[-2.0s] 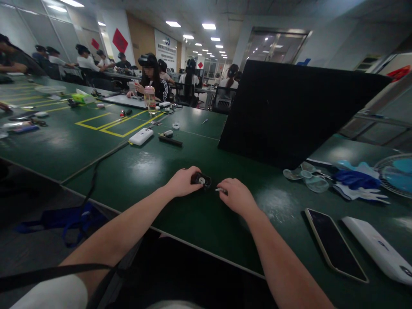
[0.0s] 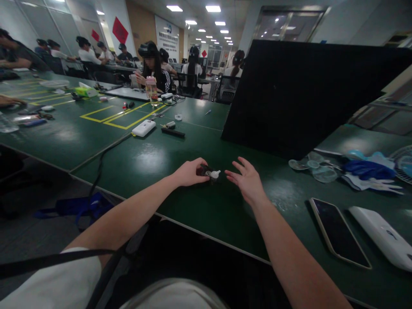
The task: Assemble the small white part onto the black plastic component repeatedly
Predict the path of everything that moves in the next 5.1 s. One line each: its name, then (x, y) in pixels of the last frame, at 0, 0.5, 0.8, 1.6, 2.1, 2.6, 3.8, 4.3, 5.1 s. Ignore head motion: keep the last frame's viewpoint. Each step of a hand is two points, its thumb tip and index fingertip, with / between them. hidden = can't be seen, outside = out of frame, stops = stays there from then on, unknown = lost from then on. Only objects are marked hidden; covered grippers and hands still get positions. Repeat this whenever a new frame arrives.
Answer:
black plastic component: (204, 171) (204, 171) (203, 171) (179, 157) (147, 146) (172, 143) (207, 158) (209, 169) (210, 171)
small white key-shaped part: (215, 174) (214, 174) (214, 175) (187, 162) (160, 155) hidden hidden hidden (246, 178)
small round silver disc: (208, 173) (208, 173) (207, 173) (181, 160) hidden hidden (218, 182) (221, 171) hidden
left hand: (207, 179)/(207, 168) (207, 179)/(207, 167) (207, 179)/(207, 167) (181, 164)/(183, 152) (149, 151)/(152, 139) (173, 144)/(168, 137) (206, 160)/(202, 151) (208, 173)/(209, 162) (213, 179)/(214, 167)
right hand: (230, 171)/(240, 155) (231, 173)/(238, 154) (226, 178)/(234, 153) (221, 177)/(221, 164) (221, 177)/(219, 168) (225, 167)/(223, 165) (216, 185)/(215, 181) (222, 174)/(220, 172) (216, 177)/(213, 176)

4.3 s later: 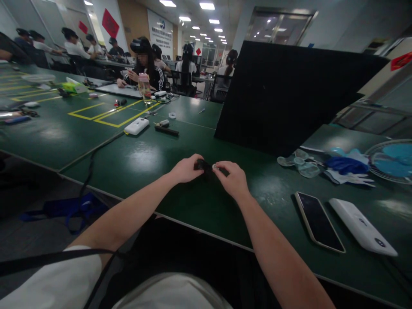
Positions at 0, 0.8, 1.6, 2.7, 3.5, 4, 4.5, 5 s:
black plastic component: (203, 166) (204, 167) (204, 167) (203, 171) (176, 156) (154, 143) (180, 150) (224, 173)
small white key-shaped part: hidden (238, 174) (222, 166) (214, 174) (182, 160) (168, 158) stops
small round silver disc: (214, 167) hidden (205, 168) (207, 174) (172, 166) (151, 161) (170, 166) (187, 172)
left hand: (202, 170)/(203, 160) (206, 176)/(208, 164) (204, 172)/(204, 161) (205, 179)/(205, 168) (174, 161)/(180, 151) (153, 147)/(155, 137) (180, 152)/(176, 144) (223, 176)/(222, 165)
right hand: (215, 170)/(214, 169) (210, 174)/(207, 172) (229, 170)/(221, 160) (235, 157)/(228, 171) (224, 161)/(223, 175) (222, 164)/(223, 177) (227, 160)/(225, 174) (251, 154)/(238, 166)

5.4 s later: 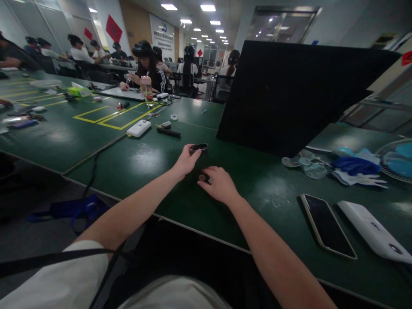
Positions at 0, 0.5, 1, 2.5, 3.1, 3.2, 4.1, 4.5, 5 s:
black plastic component: (200, 148) (201, 168) (202, 169) (203, 168) (203, 168) (204, 169) stops
small white key-shaped part: (168, 160) (168, 160) (168, 160) (168, 160) (219, 165) (219, 166) (213, 176) (216, 172) (213, 175)
small round silver disc: (202, 178) (208, 170) (207, 172) (204, 169) (204, 169) (206, 171) stops
left hand: (199, 151)/(196, 146) (205, 175)/(205, 163) (206, 178)/(206, 166) (204, 173)/(204, 162) (204, 174)/(204, 163) (205, 175)/(206, 165) (210, 179)/(209, 168) stops
right hand: (200, 180)/(202, 174) (212, 173)/(210, 172) (210, 172)/(205, 171) (220, 176)/(221, 172) (217, 169)/(219, 163) (218, 167)/(218, 165) (212, 172)/(213, 173) (218, 166)/(218, 169) (214, 170)/(215, 174)

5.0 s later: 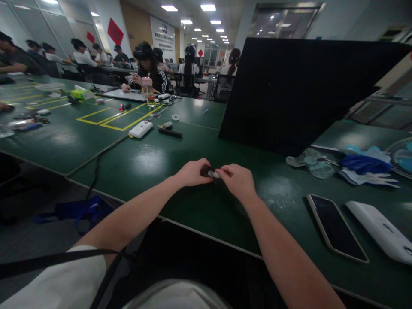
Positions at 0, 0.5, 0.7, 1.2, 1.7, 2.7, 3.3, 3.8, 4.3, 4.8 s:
black plastic component: (207, 172) (208, 172) (207, 172) (168, 155) (152, 151) (191, 148) (244, 182) (196, 164) (203, 172) (203, 173)
small white key-shaped part: (216, 175) (218, 175) (217, 175) (173, 154) (214, 168) stops
small round silver disc: (210, 173) (211, 174) (210, 175) hidden hidden hidden hidden (210, 188) (211, 172) (211, 175)
left hand: (212, 180)/(210, 169) (212, 181)/(210, 169) (212, 181)/(210, 169) (172, 160)/(169, 151) (148, 156)/(152, 147) (193, 151)/(188, 145) (247, 186)/(245, 174) (197, 168)/(198, 158) (205, 179)/(207, 167) (207, 182)/(209, 169)
right hand: (218, 171)/(219, 175) (230, 162)/(229, 175) (224, 168)/(228, 178) (222, 175)/(226, 177) (223, 174)/(226, 177) (227, 170)/(230, 174) (265, 151)/(262, 156) (207, 191)/(207, 185) (215, 172)/(211, 168) (214, 174)/(209, 172)

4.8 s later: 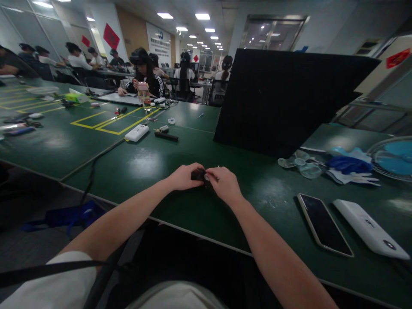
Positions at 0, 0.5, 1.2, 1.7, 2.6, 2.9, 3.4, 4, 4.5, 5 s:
black plastic component: (199, 175) (198, 174) (198, 175) (199, 175) (196, 172) (192, 167) (197, 174) (198, 176) (193, 173) (152, 158)
small white key-shaped part: (209, 170) (209, 170) (209, 170) (209, 170) (211, 172) (205, 172) (210, 175) (209, 178) (203, 175) (155, 163)
small round silver disc: (207, 177) (205, 176) (203, 179) (203, 179) (200, 173) (193, 167) (201, 175) (202, 177) (197, 175) hidden
left hand: (202, 183)/(205, 171) (202, 183)/(203, 170) (202, 184)/(203, 171) (201, 183)/(203, 171) (197, 179)/(199, 167) (192, 171)/(191, 161) (200, 181)/(201, 169) (201, 184)/(202, 172) (195, 179)/(196, 169) (147, 163)/(156, 155)
right hand: (209, 175)/(205, 174) (211, 175)/(205, 176) (207, 181)/(202, 179) (210, 171)/(207, 168) (214, 170)/(214, 165) (210, 176)/(209, 174) (213, 172)/(213, 173) (223, 167)/(227, 183) (220, 176)/(226, 185) (219, 177)/(225, 185)

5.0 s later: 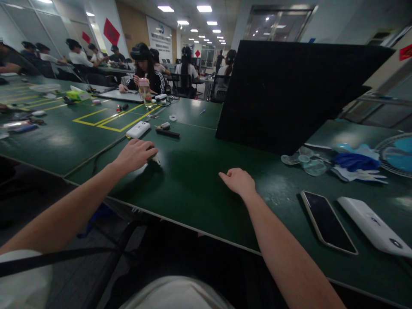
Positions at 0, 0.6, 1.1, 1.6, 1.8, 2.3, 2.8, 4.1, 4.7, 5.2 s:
black plastic component: (153, 154) (145, 145) (211, 164) (211, 153) (191, 154) (202, 170) (203, 168) (203, 171) stops
small white key-shaped part: (156, 160) (151, 159) (182, 170) (224, 184) (225, 184) (227, 184) (230, 183) (214, 173) stops
small round silver disc: hidden hidden hidden (211, 176) (211, 176) (210, 168) (204, 168) (207, 173) stops
left hand: (148, 160)/(157, 152) (147, 145)/(141, 141) (213, 169)/(210, 160) (210, 157)/(209, 150) (195, 156)/(191, 148) (204, 176)/(205, 165) (203, 173)/(203, 163) (207, 179)/(207, 167) stops
right hand: (221, 174)/(226, 182) (220, 174)/(226, 182) (243, 154)/(239, 171) (230, 161)/(230, 167) (210, 179)/(211, 175) (213, 171)/(211, 171) (225, 173)/(232, 172) (216, 172)/(217, 173) (218, 170)/(221, 175) (225, 161)/(230, 180)

